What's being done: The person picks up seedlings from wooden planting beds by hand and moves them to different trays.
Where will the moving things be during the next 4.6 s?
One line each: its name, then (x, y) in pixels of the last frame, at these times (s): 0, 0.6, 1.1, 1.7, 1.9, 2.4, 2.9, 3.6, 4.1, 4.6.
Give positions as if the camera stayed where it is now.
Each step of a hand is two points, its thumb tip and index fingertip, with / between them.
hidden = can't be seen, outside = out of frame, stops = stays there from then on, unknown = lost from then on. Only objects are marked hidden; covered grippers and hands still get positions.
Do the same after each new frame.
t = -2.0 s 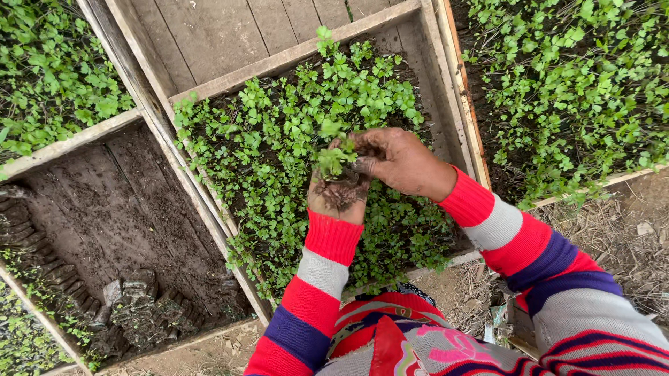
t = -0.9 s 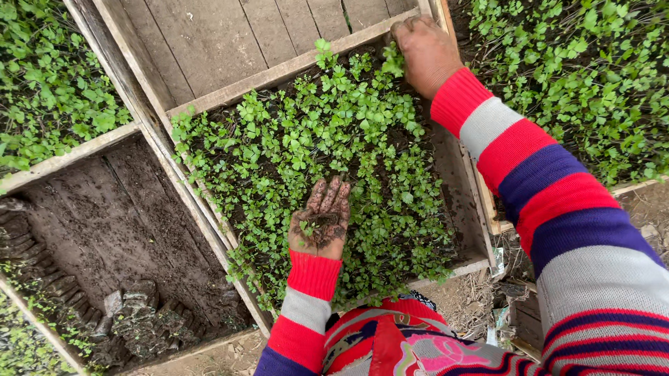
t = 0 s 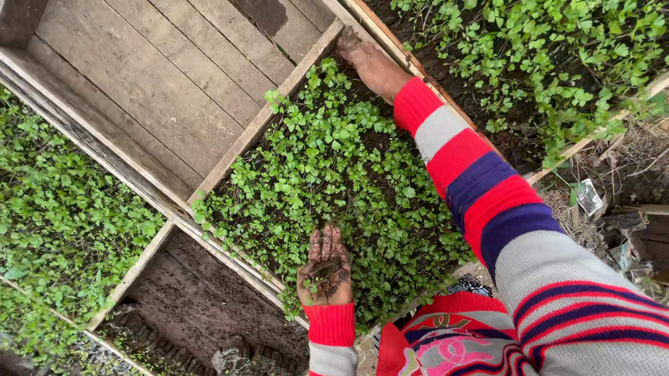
left hand: (306, 269)/(316, 236) (323, 256)/(335, 229) (323, 262)/(335, 236) (321, 269)/(332, 242) (316, 274)/(330, 245) (306, 300)/(318, 270) (306, 297)/(323, 269) (304, 298)/(317, 287) (310, 283)/(324, 289) (305, 293)/(317, 298)
right hand: (346, 45)/(332, 50) (396, 93)/(376, 71) (356, 104)/(350, 76) (332, 74)/(323, 58) (347, 60)/(334, 49) (407, 132)/(389, 109) (393, 124)/(379, 101) (433, 171)/(425, 165) (473, 179)/(465, 192) (456, 178)/(457, 186)

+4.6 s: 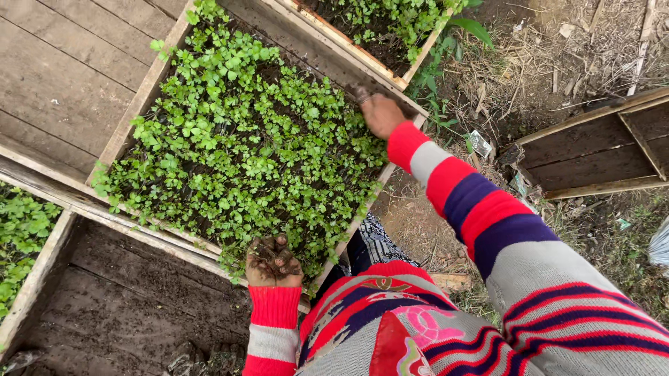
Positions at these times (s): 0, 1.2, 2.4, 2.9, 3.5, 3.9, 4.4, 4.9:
left hand: (253, 252)/(266, 249) (277, 214)/(288, 209) (273, 263)/(281, 251) (279, 285)/(282, 275) outside outside outside outside
right hand: (360, 98)/(367, 115) (353, 147)/(351, 150) (413, 127)/(395, 131) (427, 111)/(407, 114) (297, 302)/(285, 308) (276, 367)/(268, 366) outside outside

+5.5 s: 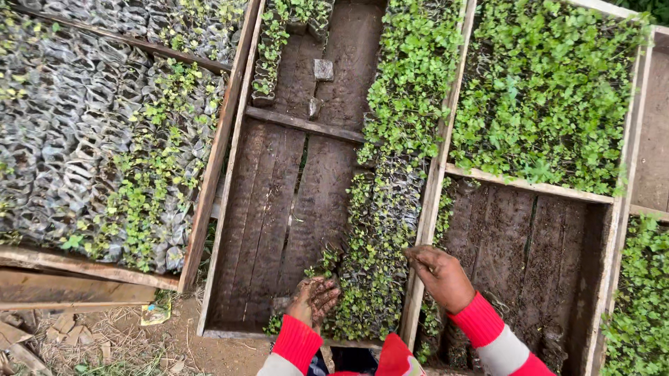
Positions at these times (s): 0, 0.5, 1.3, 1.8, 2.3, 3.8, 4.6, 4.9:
bunch of seedlings in small plastic sleeves: hidden hidden hidden hidden (344, 119) (308, 163) (292, 173) (286, 174)
left hand: (310, 288)/(321, 287) (287, 269)/(302, 270) (287, 257)/(298, 260) (295, 240)/(304, 242) (308, 164)/(330, 168) (292, 158)/(315, 150) (274, 174)/(304, 162) (270, 172)/(307, 162)
right hand: (413, 267)/(406, 262) (336, 119)/(328, 109) (375, 108)/(388, 102) (382, 104)/(386, 104) (333, 148)/(335, 147) (340, 170)/(326, 162) (369, 120)/(365, 105) (380, 112)/(369, 102)

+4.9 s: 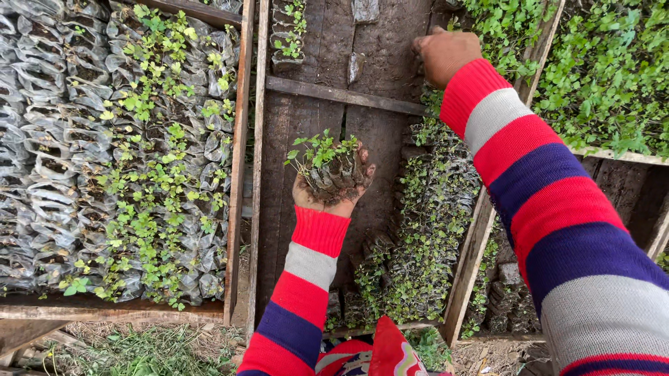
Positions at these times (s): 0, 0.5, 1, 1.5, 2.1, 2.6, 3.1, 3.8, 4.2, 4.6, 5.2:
bunch of seedlings in small plastic sleeves: (328, 167) (344, 179) (398, 259) (326, 281) (339, 255) (475, 333) (545, 367) outside (628, 363) outside outside
left hand: (307, 167)/(353, 149) (326, 167)/(346, 156) (395, 242)/(422, 243) (355, 270)/(378, 267) (317, 269)/(333, 264) (407, 292)/(429, 293) (470, 316)/(492, 322) (515, 325)/(534, 332) (546, 313)/(564, 319) (622, 323)/(642, 330) outside
right hand: (439, 66)/(419, 49) (426, 176)/(384, 175) (413, 246)/(419, 241) (401, 233)/(393, 223) (410, 269)/(409, 267) outside outside outside outside outside outside

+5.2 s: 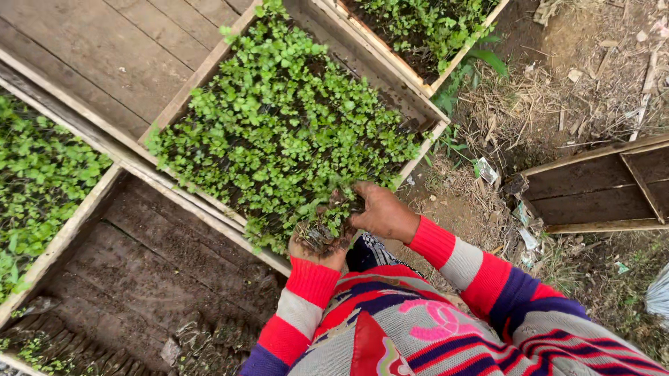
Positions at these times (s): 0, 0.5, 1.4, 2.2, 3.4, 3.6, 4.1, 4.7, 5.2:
bunch of seedlings in small plastic sleeves: (325, 225) (327, 202) (343, 184) (395, 101) hidden hidden hidden hidden hidden
left hand: (306, 214)/(324, 193) (318, 191)/(333, 168) (324, 193)/(327, 174) (312, 181)/(323, 166) (273, 281)/(278, 266) (256, 345)/(257, 329) outside outside outside
right hand: (349, 223)/(351, 196) (429, 130)/(416, 108) (415, 123)/(399, 122) (413, 118)/(396, 98) (426, 106)/(400, 91) (389, 115)/(373, 95) (249, 307)/(239, 300) outside outside

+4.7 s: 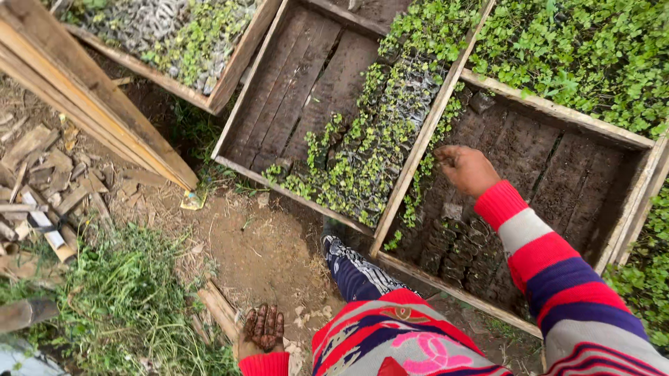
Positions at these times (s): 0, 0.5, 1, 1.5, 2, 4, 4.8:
bunch of seedlings in small plastic sleeves: hidden hidden hidden (387, 10) (329, 109) (288, 87) (299, 80)
left hand: (250, 325)/(253, 317) (248, 216)/(262, 214) (259, 214)/(275, 212) (316, 112)/(332, 119) (324, 99)/(338, 108) (279, 85)/(299, 77) (307, 88)/(339, 83)
right hand: (443, 171)/(439, 160) (407, 16)/(398, 5) (401, 46)/(397, 26) (379, 27)/(375, 18) (335, 29)/(326, 26) unknown

